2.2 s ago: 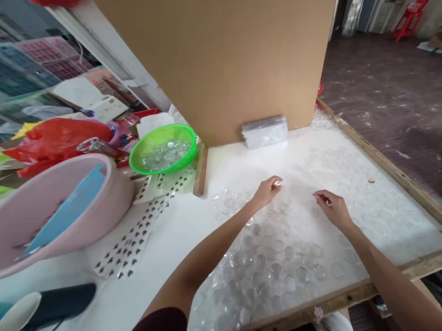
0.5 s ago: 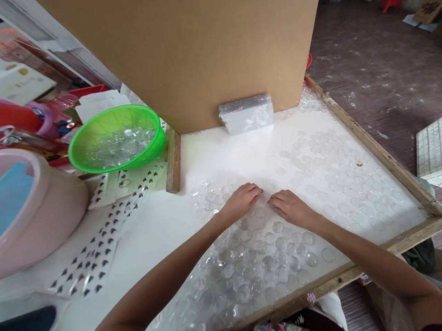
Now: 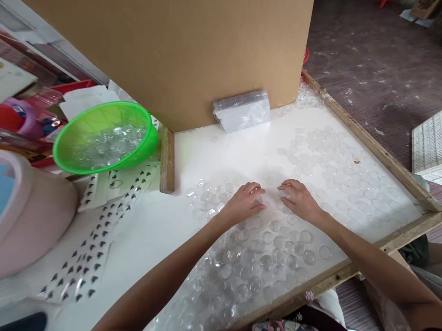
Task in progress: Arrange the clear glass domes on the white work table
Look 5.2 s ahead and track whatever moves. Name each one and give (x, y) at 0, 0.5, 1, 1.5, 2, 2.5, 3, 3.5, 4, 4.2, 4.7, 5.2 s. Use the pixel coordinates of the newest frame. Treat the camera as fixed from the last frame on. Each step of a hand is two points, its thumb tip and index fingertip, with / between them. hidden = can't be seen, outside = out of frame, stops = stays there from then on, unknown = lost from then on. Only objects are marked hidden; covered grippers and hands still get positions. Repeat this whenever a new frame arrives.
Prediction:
left hand: (264, 203)/(266, 196) (263, 194)/(269, 192) (270, 185)/(275, 183) (268, 202)/(268, 197) (272, 205)/(274, 203) (264, 191)/(267, 190) (276, 193)/(281, 178) (294, 190)/(300, 184) (278, 195)/(284, 193) (280, 203)/(286, 200) (294, 220)/(297, 221) (276, 206)/(281, 200)
right hand: (282, 197)/(276, 191) (278, 198)/(273, 193) (285, 190)/(280, 191) (277, 196)/(272, 194) (289, 189)/(284, 186) (293, 194)/(287, 190) (301, 211)/(293, 208) (304, 205)/(298, 204) (302, 206)/(296, 205) (304, 202)/(299, 195) (303, 210)/(300, 212) (311, 202)/(306, 201)

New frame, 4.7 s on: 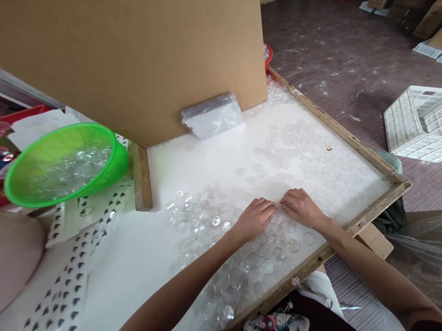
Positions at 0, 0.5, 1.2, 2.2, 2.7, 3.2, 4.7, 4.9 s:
left hand: (275, 215)/(279, 215) (257, 205)/(262, 198) (271, 188)/(269, 170) (250, 211)/(251, 199) (230, 204)/(231, 194) (220, 196)/(223, 194) (250, 198)/(258, 196) (232, 195)/(235, 187)
right hand: (283, 204)/(281, 206) (291, 194)/(286, 195) (292, 193)/(285, 190) unknown

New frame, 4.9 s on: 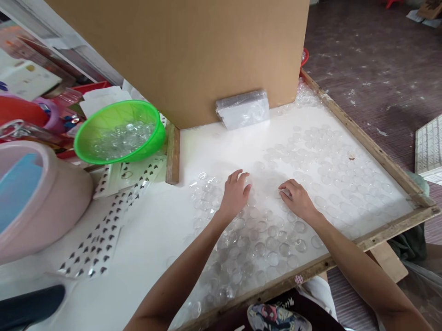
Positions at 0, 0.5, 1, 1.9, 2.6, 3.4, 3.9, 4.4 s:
left hand: (249, 185)/(253, 178) (240, 177)/(242, 171) (257, 183)/(263, 180) (290, 166)/(282, 148) (252, 178)/(251, 165) (260, 177)/(264, 170) (283, 179)/(271, 156) (269, 156)/(257, 138)
right hand: (283, 193)/(279, 192) (283, 190)/(280, 192) (284, 189)/(280, 192) (303, 174)/(299, 175) (300, 177)/(297, 178) stops

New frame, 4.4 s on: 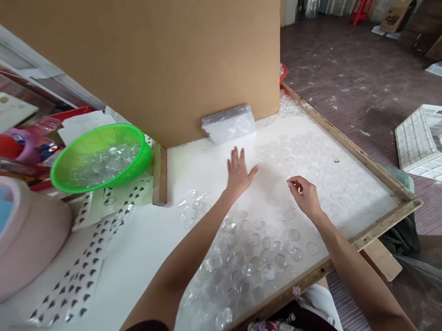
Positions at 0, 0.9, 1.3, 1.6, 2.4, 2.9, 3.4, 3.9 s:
left hand: (259, 167)/(245, 151) (234, 211)/(225, 197) (242, 210)/(246, 203) (239, 205)/(244, 199) (244, 193)/(249, 184) (265, 197)/(268, 194) (261, 189)/(265, 184) (283, 194)/(276, 174)
right hand: (290, 184)/(288, 185) (278, 197)/(275, 196) (275, 201)/(272, 200) (267, 212)/(261, 208) (276, 202)/(272, 199) (275, 204)/(271, 200) (282, 194)/(276, 192) (290, 185)/(286, 185)

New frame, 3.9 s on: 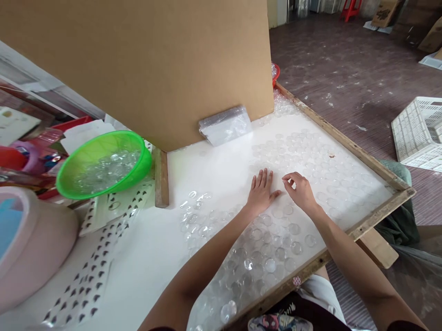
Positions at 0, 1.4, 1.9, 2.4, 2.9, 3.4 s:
left hand: (280, 191)/(273, 172) (243, 192)/(245, 186) (239, 200)/(243, 193) (239, 214)/(244, 205) (240, 214)/(245, 205) (240, 214)/(247, 209)
right hand: (286, 181)/(282, 182) (273, 193)/(267, 189) (278, 189)/(274, 189) (265, 206)/(261, 207) (266, 204)/(264, 205) (264, 207)/(265, 207)

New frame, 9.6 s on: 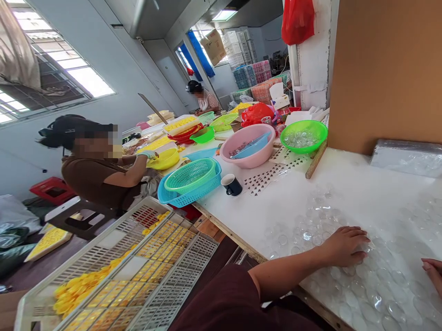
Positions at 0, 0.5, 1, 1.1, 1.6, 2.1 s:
left hand: (368, 257)/(371, 243) (368, 257)/(373, 243) (367, 256)/(372, 242) (365, 255)/(371, 241) (361, 239)/(369, 237) (373, 229)/(375, 225)

